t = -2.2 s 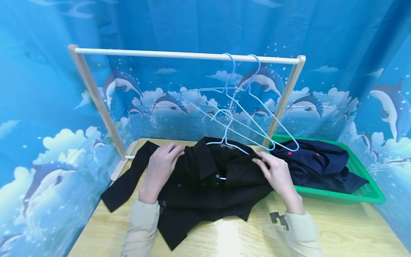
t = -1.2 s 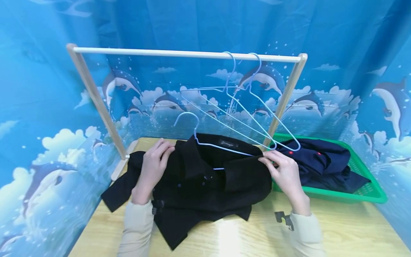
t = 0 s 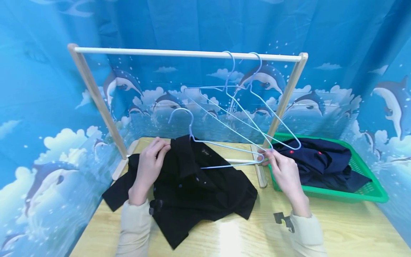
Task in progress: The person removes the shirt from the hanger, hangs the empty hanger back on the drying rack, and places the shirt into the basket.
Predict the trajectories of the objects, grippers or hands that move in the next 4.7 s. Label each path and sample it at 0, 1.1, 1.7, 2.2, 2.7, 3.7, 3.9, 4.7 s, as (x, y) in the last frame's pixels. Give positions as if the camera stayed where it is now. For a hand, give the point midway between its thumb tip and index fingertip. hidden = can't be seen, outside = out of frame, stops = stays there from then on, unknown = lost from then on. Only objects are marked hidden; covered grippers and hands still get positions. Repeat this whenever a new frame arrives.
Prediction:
light blue wire hanger: (196, 155) (200, 166) (220, 158) (239, 130) (213, 99) (199, 108) stops
left hand: (169, 147) (178, 150) (165, 146) (155, 145) (163, 147) (170, 148) (175, 150) (181, 163)
right hand: (264, 153) (230, 169) (256, 159) (274, 144) (238, 106) (210, 125) (196, 143) (228, 166)

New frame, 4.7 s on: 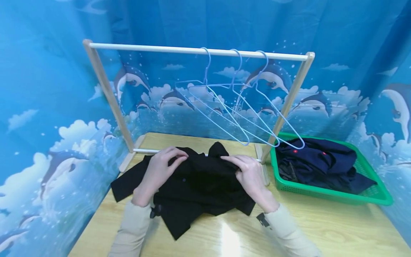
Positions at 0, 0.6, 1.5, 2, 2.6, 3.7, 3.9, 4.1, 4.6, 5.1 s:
black shirt: (196, 186) (197, 188) (203, 190) (202, 189) (203, 187) (212, 183) (213, 181) (216, 183) (235, 181) (277, 177)
left hand: (186, 157) (149, 167) (207, 168) (196, 172) (184, 186) (204, 181) (204, 179) (206, 181) (225, 179) (262, 177)
right hand: (232, 162) (242, 192) (239, 179) (228, 188) (231, 193) (223, 187) (222, 183) (225, 181) (245, 178) (295, 178)

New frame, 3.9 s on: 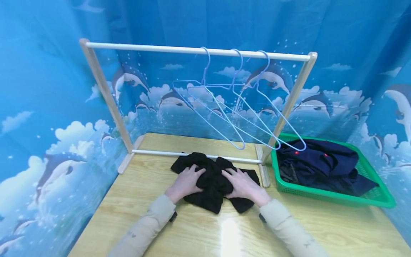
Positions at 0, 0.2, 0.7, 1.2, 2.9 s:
black shirt: (213, 183) (216, 185) (235, 183) (278, 179) hidden
left hand: (204, 180) (206, 183) (225, 181) (262, 179) unknown
right hand: (222, 184) (225, 183) (245, 180) (296, 181) unknown

